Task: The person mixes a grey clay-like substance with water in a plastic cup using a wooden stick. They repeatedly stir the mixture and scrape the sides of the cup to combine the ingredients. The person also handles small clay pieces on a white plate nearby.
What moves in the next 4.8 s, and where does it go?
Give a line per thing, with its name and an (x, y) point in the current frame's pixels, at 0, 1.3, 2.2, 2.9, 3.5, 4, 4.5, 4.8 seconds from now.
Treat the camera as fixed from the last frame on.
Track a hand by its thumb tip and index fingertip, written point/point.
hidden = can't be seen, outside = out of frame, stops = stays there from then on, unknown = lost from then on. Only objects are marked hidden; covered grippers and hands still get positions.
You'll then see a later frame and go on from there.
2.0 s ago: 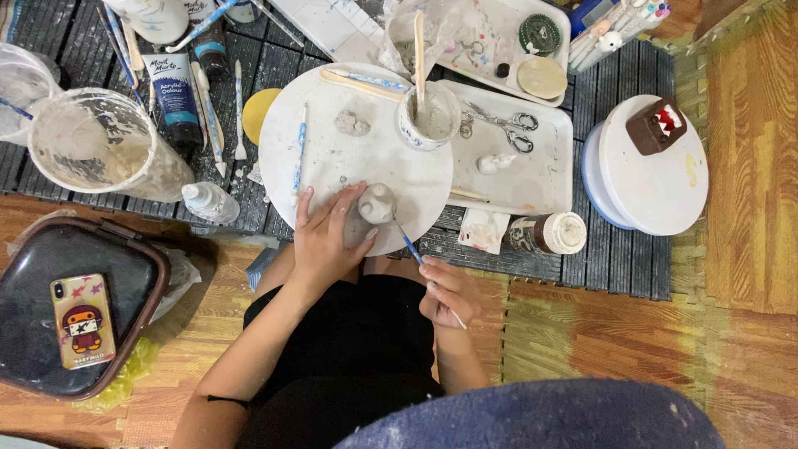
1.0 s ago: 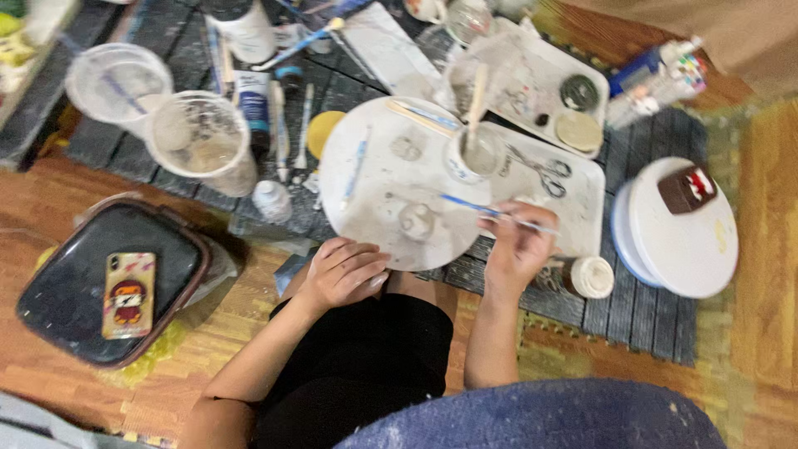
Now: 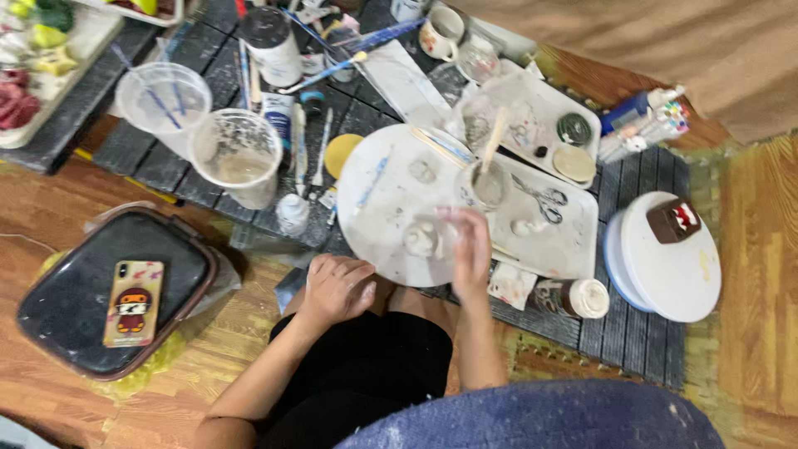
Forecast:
large clay-stained plastic cup: (239, 156) (111, 176) (339, 267) (327, 281) (355, 278) (374, 282) stops
small cup of grey clay paste: (483, 187) (440, 226) (425, 237) stops
wooden stirring stick: (494, 141) (494, 141) (389, 216) (455, 236) (402, 293) (396, 288) (389, 283) (386, 281)
left hand: (372, 279)/(369, 266) (202, 184)/(117, 173) (317, 242)/(306, 217) (336, 285)/(305, 233) (343, 285)/(315, 245) (358, 276)/(346, 249) (364, 283)/(351, 247) (365, 285)/(349, 238)
right hand: (457, 233)/(456, 204) (408, 245)/(492, 209) (397, 215)/(398, 204) (480, 233)/(466, 225) (410, 300)/(423, 292) (381, 301)/(376, 287) (389, 310)/(384, 291) (400, 306)/(389, 286)

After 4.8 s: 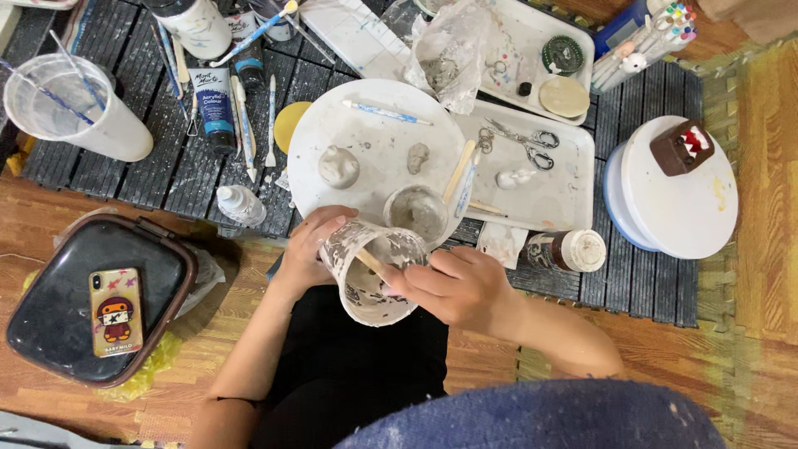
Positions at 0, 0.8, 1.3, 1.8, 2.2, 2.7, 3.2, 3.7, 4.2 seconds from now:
wooden stirring stick: (374, 264) (382, 259) (387, 255) (393, 264) (381, 265) (393, 251) (391, 260) (388, 269) hidden
left hand: (364, 264)/(343, 217) (366, 264)/(349, 220) (370, 266)/(355, 218) (371, 267)/(358, 218) (371, 267)/(359, 217) (370, 258)/(361, 212) stops
right hand: (396, 288)/(383, 268) (374, 287)/(377, 274) (403, 270)/(394, 252) (410, 287)/(404, 270) (401, 284)/(393, 273) (422, 265)/(422, 258) (416, 266)/(405, 252) (420, 283)/(397, 277) (414, 263)/(400, 253)

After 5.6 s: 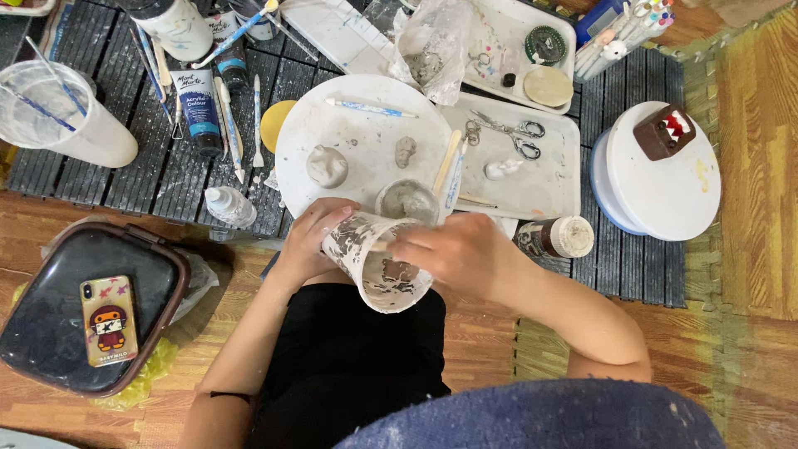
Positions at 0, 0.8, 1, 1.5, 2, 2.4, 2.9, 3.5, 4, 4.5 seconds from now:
large clay-stained plastic cup: (377, 257) (376, 254) (374, 256) (361, 229) (359, 217) (356, 206) (357, 202) (361, 211) (360, 214) (364, 218)
wooden stirring stick: (384, 246) (413, 238) (420, 237) (435, 233) (436, 223) (419, 223) (442, 226) (455, 229) (444, 210) (470, 219)
left hand: (360, 252)/(351, 208) (359, 250)/(349, 206) (358, 248)/(349, 204) (351, 242)/(330, 196) (349, 241)/(328, 192) (349, 241)/(323, 188) (346, 239)/(323, 183) (343, 242)/(325, 189) stops
right hand: (415, 253)/(393, 249) (413, 246)/(389, 239) (411, 255)/(385, 247) (487, 249)/(490, 247) (467, 232)/(467, 226) (468, 234)/(454, 227) (493, 240)/(476, 231) (497, 237)/(491, 231) (478, 213)/(474, 214) (509, 224)/(506, 228)

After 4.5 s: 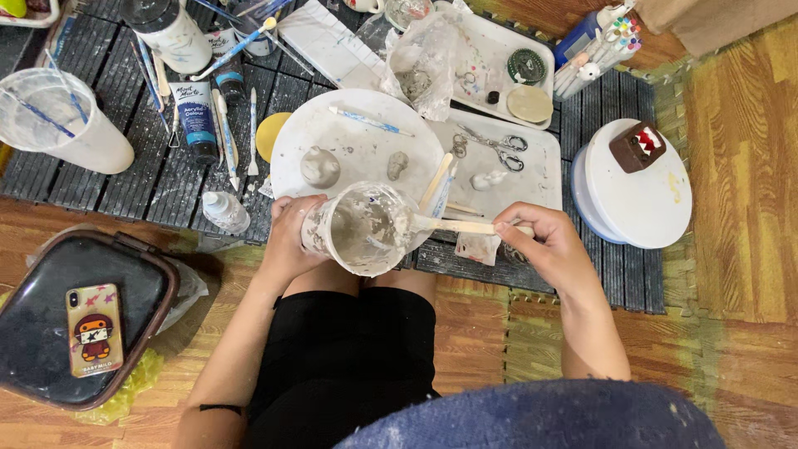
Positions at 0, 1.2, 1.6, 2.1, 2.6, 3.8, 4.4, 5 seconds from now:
wooden stirring stick: (461, 226) (422, 227) (413, 229) (440, 231) (449, 233) (453, 237) (440, 225) (435, 264)
right hand: (498, 230)/(495, 234) (459, 240)/(458, 232) (450, 243)/(448, 233) (481, 237)/(469, 234) (489, 238)/(476, 235) (498, 249)/(491, 238) (511, 249)/(477, 232) (478, 262)/(461, 251)

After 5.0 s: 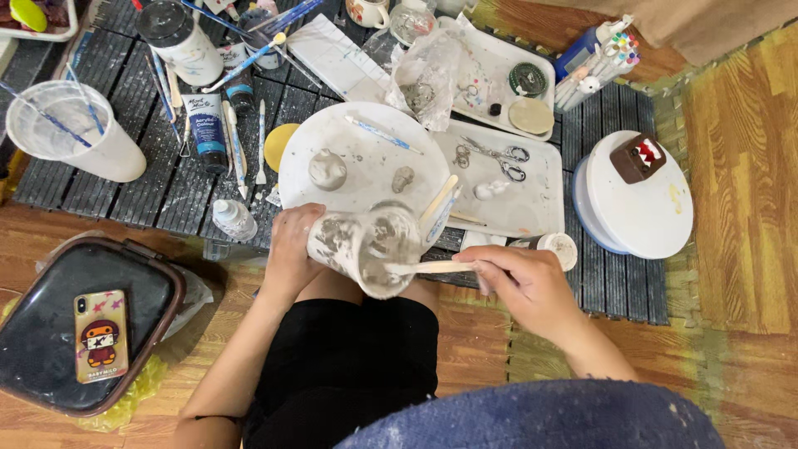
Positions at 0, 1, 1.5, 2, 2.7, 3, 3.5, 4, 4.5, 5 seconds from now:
large clay-stained plastic cup: (365, 248) (361, 264) (359, 268) (359, 265) (356, 264) (361, 263) (363, 264) (363, 259) (359, 254) (360, 243)
wooden stirring stick: (436, 267) (386, 274) (357, 279) (371, 268) (347, 268) (349, 264) (353, 258) (356, 252) (352, 255) (348, 258)
right hand: (479, 264)/(462, 254) (396, 281)/(362, 260) (386, 292)/(383, 279) (402, 270)/(404, 265) (378, 287)/(354, 273) (389, 266)/(364, 251) (382, 271)/(362, 258) (400, 273)/(378, 252) (369, 250)/(358, 246) (383, 263)/(371, 259)

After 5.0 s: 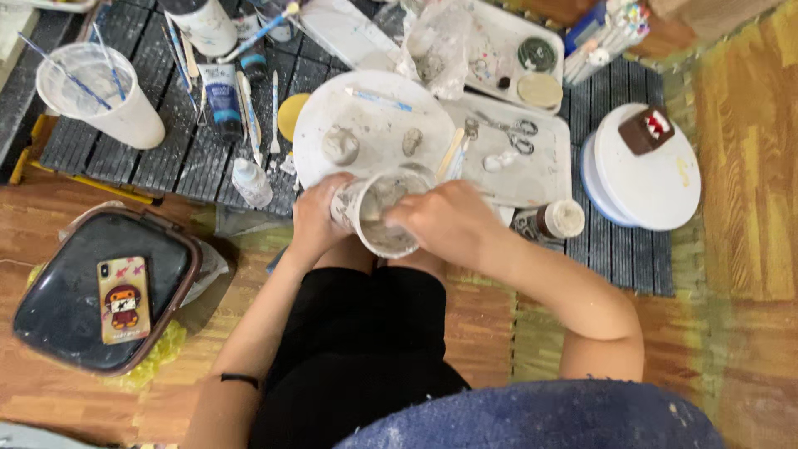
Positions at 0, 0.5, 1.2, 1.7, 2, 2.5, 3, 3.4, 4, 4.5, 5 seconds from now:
large clay-stained plastic cup: (379, 212) (376, 203) (377, 201) (374, 208) (376, 211) (379, 202) (383, 184) (380, 181) (379, 179) (379, 182) (350, 193)
wooden stirring stick: (373, 218) (375, 210) (379, 196) (371, 209) (397, 209) (439, 205) (446, 191) (461, 209) (449, 209) (451, 207) (434, 183)
left hand: (366, 218)/(352, 182) (364, 218)/(346, 178) (363, 221)/(345, 177) (362, 218)/(347, 178) (360, 215)/(347, 180) (363, 222)/(344, 177) (367, 219)/(343, 171) (367, 215)/(343, 171) (368, 216)/(343, 171) (366, 216)/(343, 173) (358, 217)/(332, 171)
right hand: (408, 223)/(396, 220) (398, 222)/(390, 214) (395, 201)/(400, 192) (383, 211)/(375, 198) (441, 220)/(427, 226) (489, 221)/(486, 209) (465, 216)/(462, 209) (472, 227)/(467, 221) (470, 226)/(469, 217) (473, 224)/(468, 212) (463, 193)/(462, 189)

